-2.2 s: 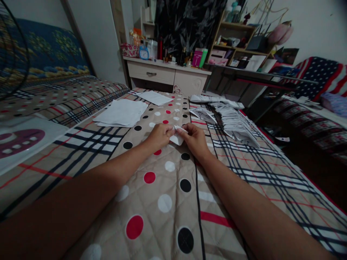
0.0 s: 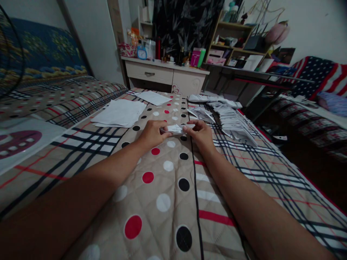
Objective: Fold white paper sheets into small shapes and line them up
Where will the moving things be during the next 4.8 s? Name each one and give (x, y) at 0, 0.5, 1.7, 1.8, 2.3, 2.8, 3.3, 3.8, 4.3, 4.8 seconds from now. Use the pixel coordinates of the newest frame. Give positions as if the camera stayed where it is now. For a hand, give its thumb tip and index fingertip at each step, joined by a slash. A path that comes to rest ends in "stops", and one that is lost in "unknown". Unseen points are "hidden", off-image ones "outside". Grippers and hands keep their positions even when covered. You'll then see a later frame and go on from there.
small folded white paper: (177, 130) (176, 133) (176, 135) (176, 134) (174, 134) (175, 129) (175, 131) (175, 133) (197, 134) (239, 137)
left hand: (171, 135)/(166, 134) (169, 136)/(173, 129) (167, 138)/(167, 133) (169, 138)/(168, 133) (166, 136)/(168, 133) (159, 130)/(168, 124) (162, 129)/(167, 124) (168, 129)/(171, 128) (177, 137)/(174, 124) (173, 134)/(174, 130)
right hand: (183, 127)/(187, 125) (175, 141)/(177, 131) (179, 140)/(180, 135) (179, 141)/(179, 135) (182, 135)/(177, 133) (182, 134)/(179, 127) (186, 133)/(183, 130) (183, 131)/(182, 133) (205, 135)/(204, 134) (246, 138)/(248, 139)

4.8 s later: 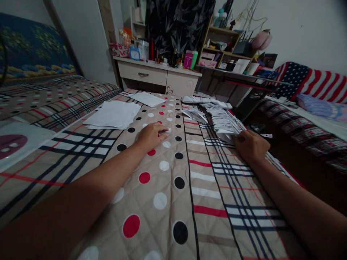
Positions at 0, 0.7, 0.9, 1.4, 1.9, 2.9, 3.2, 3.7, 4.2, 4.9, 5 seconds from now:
small folded white paper: (229, 136) (227, 137) (224, 135) (224, 135) (224, 136) (222, 133) stops
left hand: (168, 135)/(169, 131) (166, 134)/(168, 133) (165, 134)/(167, 133) (163, 133)/(165, 133) (163, 133)/(166, 133) (164, 133)/(167, 133) (161, 131)/(166, 130) (123, 131)/(118, 116) (115, 122)/(117, 120) (109, 119)/(112, 119) (107, 117)/(110, 117)
right hand: (235, 136)/(237, 138) (236, 139)/(239, 136) (230, 142)/(228, 141) (225, 142)/(222, 140) (230, 136)/(231, 130) (223, 137)/(226, 133) (220, 135)/(223, 132) (220, 137)/(221, 133) stops

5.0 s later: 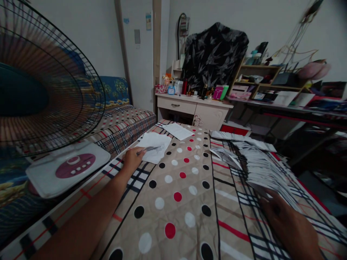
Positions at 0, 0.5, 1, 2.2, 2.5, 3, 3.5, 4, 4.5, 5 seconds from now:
small folded white paper: (261, 191) (269, 193) stops
white paper sheet with grey printed side: (152, 144) (194, 184) (204, 191) (228, 212) (215, 180) (191, 182) (192, 189) (190, 188) (198, 189) (201, 196)
left hand: (146, 150)/(147, 150) (198, 201)/(200, 201) (204, 234)/(217, 237) (191, 197)/(186, 171) (188, 182)/(184, 166) (188, 184)/(184, 165) (195, 218)/(196, 192) (190, 208)/(197, 206) (179, 191)/(191, 190) (186, 199)/(193, 202)
right hand: (264, 198)/(265, 191) (227, 203)/(220, 181) (215, 214)/(208, 196) (234, 192)/(230, 183) (227, 192)/(224, 186) (201, 218)/(195, 197) (213, 205)/(201, 188) (213, 197)/(205, 190) (220, 192)/(215, 189) (219, 203)/(205, 190)

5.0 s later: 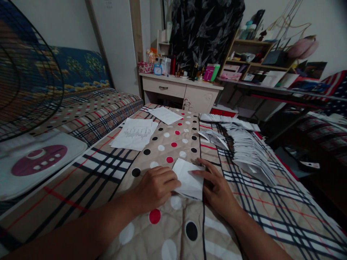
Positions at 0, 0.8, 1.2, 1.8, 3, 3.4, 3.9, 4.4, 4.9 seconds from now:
white paper sheet with grey printed side: (188, 179) (184, 177) (186, 175) (188, 177) (186, 169) (187, 169) (189, 168) (189, 167) (186, 169)
left hand: (172, 184)/(179, 186) (174, 192)/(180, 187) (183, 192)/(174, 194) (181, 197)/(182, 194) (178, 181)/(182, 180) (181, 186)/(184, 185) (179, 187)/(184, 185) (179, 183)/(185, 179) (177, 174)/(179, 160)
right hand: (205, 184)/(192, 173) (200, 187)/(192, 186) (192, 190)/(190, 190) (209, 178)/(197, 169) (199, 178)/(195, 172) (192, 184)/(192, 178) (173, 220)/(186, 179) (174, 214)/(180, 174) (192, 184)/(193, 168)

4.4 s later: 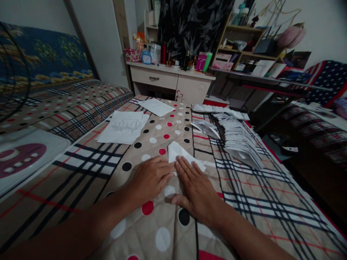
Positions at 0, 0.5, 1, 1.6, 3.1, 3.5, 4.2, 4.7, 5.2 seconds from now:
white paper sheet with grey printed side: (181, 157) (179, 160) (180, 160) (181, 160) (184, 162) (184, 165) (176, 156) (178, 163) (176, 168)
left hand: (172, 174)/(178, 170) (170, 165)/(172, 151) (170, 169)/(175, 151) (172, 170)/(177, 171) (175, 173)/(178, 163) (180, 181)/(182, 166) (176, 162)/(173, 162) (171, 158)/(168, 154) (162, 163)/(165, 159)
right hand: (167, 205)/(173, 165) (185, 174)/(186, 158) (189, 169)/(192, 152) (189, 166)/(191, 154) (191, 165)/(192, 155) (188, 169)/(187, 167) (193, 162)/(198, 146) (189, 165)/(194, 150) (196, 167)/(193, 167)

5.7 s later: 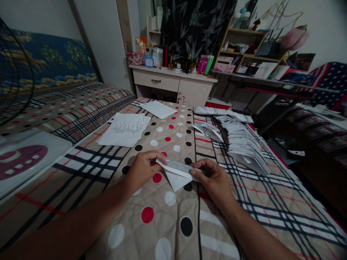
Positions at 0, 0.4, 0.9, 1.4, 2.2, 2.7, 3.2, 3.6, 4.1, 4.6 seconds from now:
white paper sheet with grey printed side: (177, 173) (178, 175) (176, 176) (174, 186) (176, 186) (177, 178) (175, 174) (169, 176) (178, 186) (178, 186)
left hand: (161, 165)/(165, 165) (168, 164)/(166, 164) (170, 169)/(170, 164) (178, 180)/(176, 176) (174, 169)/(165, 172) (162, 151)/(150, 164) (171, 162)/(164, 164) (162, 150)/(157, 162) (169, 159)/(166, 163) (169, 161)/(170, 152)
right hand: (189, 169)/(194, 169) (189, 170)/(193, 165) (188, 173)/(190, 167) (185, 179)/(183, 176) (184, 176)/(187, 184) (190, 171)/(193, 180) (187, 172)/(190, 180) (185, 179)/(195, 194) (185, 179)/(196, 193) (184, 179)/(189, 193)

